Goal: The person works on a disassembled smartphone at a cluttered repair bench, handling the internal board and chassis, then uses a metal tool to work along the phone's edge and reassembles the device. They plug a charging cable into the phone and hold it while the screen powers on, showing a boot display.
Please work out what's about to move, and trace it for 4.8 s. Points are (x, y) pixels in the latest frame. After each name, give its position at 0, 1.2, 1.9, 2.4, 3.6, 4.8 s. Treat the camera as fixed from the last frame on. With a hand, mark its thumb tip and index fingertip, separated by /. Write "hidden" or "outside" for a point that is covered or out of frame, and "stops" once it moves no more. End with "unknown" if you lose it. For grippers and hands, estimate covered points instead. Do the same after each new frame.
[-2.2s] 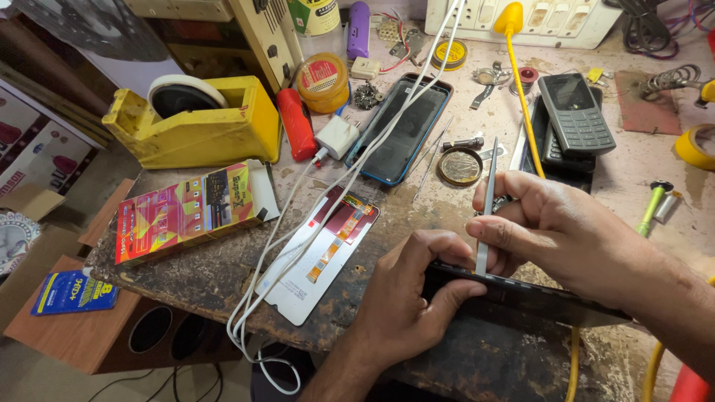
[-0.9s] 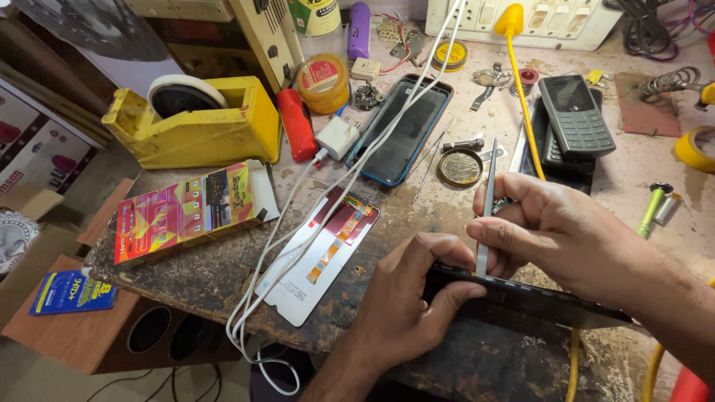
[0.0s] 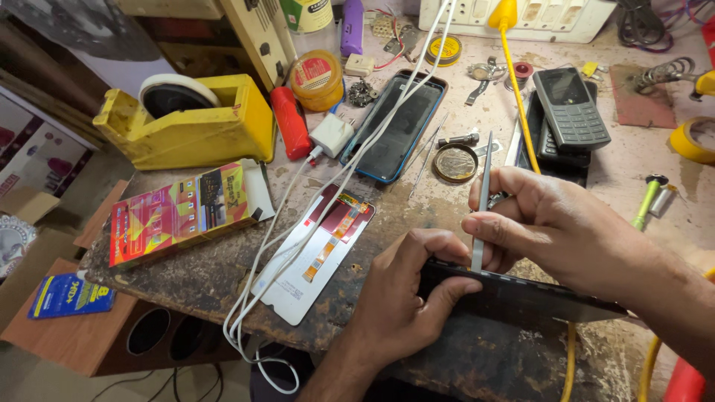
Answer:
black smartphone without back cover: (516, 294) (515, 294) (516, 294) (495, 264) (460, 230) (445, 243)
metal tweezers: (484, 201) (482, 201) (497, 175) (501, 209) stops
left hand: (474, 283)/(451, 247) (472, 284)/(446, 248) (478, 293)/(475, 258) (455, 264)/(448, 241) (438, 238)/(404, 184) (424, 222)/(467, 207)
right hand: (473, 225)/(481, 225) (474, 219)/(474, 221) (507, 189)/(511, 184) (555, 275)/(528, 219) (520, 235)/(504, 202) (500, 289)/(532, 232)

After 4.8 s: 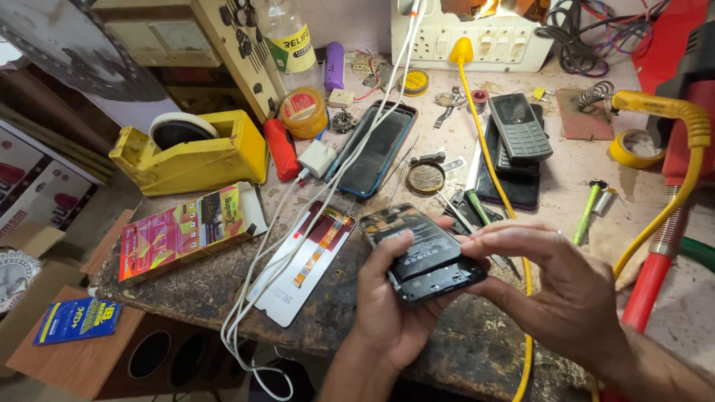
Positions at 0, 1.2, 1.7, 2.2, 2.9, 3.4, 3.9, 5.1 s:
black smartphone without back cover: (422, 252) (266, 336) (237, 266) (153, 234) (355, 294) (549, 344) (433, 320) (407, 269)
white charging cable: (330, 188) (325, 195) (386, 159) (499, 183) (516, 209) (469, 281) (525, 235) (505, 282)
left hand: (403, 234)/(443, 219) (267, 349)/(292, 289) (232, 282)/(257, 210) (125, 250)/(133, 181) (328, 366)/(378, 276) outside/(559, 382) (377, 383)/(462, 318) (390, 283)/(450, 251)
right hand: (472, 291)/(494, 237) (331, 217)/(324, 213) (401, 164)/(408, 160) (525, 189)/(522, 176) (527, 217)/(496, 202) (467, 287)/(431, 285) (506, 201)/(468, 190) (481, 237)/(471, 212)

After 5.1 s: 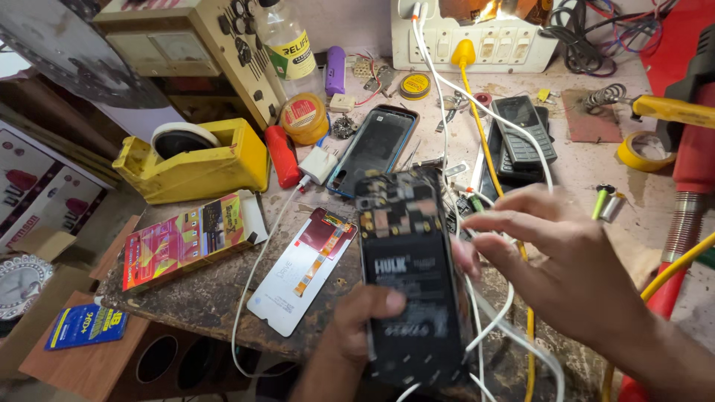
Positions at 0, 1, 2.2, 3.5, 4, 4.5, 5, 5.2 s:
black smartphone without back cover: (409, 277) (371, 231) (357, 231) (452, 188) (461, 198) (474, 212) stops
white charging cable: (509, 290) (497, 316) (496, 320) (464, 313) (479, 321) (492, 335) stops
left hand: (392, 292)/(453, 258) (359, 220)/(386, 204) (360, 225)/(373, 200) (415, 184)/(424, 172) (426, 187)/(441, 169) (434, 200)/(449, 183) (435, 207)/(450, 185) (434, 208)/(451, 186)
right hand: (485, 243)/(475, 217) (461, 273)/(479, 260) (472, 283)/(467, 260) (483, 231)/(457, 219) (491, 247)/(471, 226) (512, 265)/(487, 242) stops

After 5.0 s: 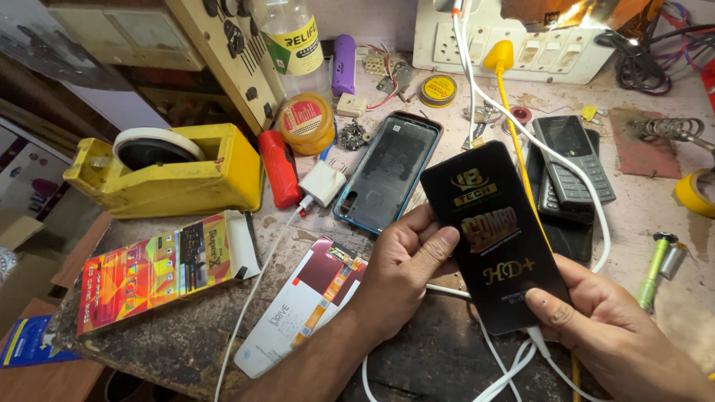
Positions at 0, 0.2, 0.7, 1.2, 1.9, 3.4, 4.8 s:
black smartphone without back cover: (495, 237) (493, 238) (496, 232) (492, 230) (493, 226) (485, 227) (458, 256)
white charging cable: (508, 374) (506, 374) (504, 370) (498, 368) (499, 364) (498, 364) (502, 371)
left hand: (454, 231)/(469, 203) (453, 231)/(471, 205) (466, 249)/(469, 194) (466, 255)/(467, 197) (461, 245)/(461, 186) (459, 247)/(458, 193) (500, 287)/(449, 196)
right hand: (532, 301)/(505, 264) (529, 299)/(502, 264) (532, 291)/(508, 265) (525, 286)/(500, 263) (521, 290)/(499, 253) (514, 320)/(506, 252) (524, 279)/(517, 257)

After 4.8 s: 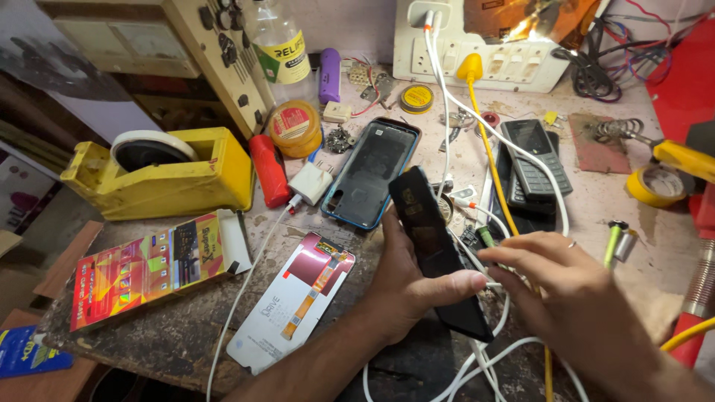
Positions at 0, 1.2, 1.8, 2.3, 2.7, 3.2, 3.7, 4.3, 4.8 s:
black smartphone without back cover: (438, 251) (454, 250) (462, 256) (470, 268) (481, 283) (484, 287) (483, 283) stops
metal tweezers: hidden (582, 211) (558, 225) (569, 229) (571, 230) (580, 237) (572, 231) (569, 228) (566, 226)
white charging cable: (480, 357) (504, 353) (506, 356) (500, 372) (499, 380) stops
left hand: (476, 278)/(429, 196) (503, 284)/(438, 204) (506, 294)/(448, 212) (519, 311)/(458, 217) (533, 335)/(474, 229) (538, 343)/(478, 227) (541, 333)/(477, 223) stops
right hand: (500, 273)/(493, 252) (586, 213)/(575, 211) (559, 233)/(548, 219) (564, 236)/(562, 225) (560, 244)/(567, 226) (559, 252)/(573, 234) (549, 245)/(561, 228) (541, 239)/(555, 222) (539, 235)/(553, 219)

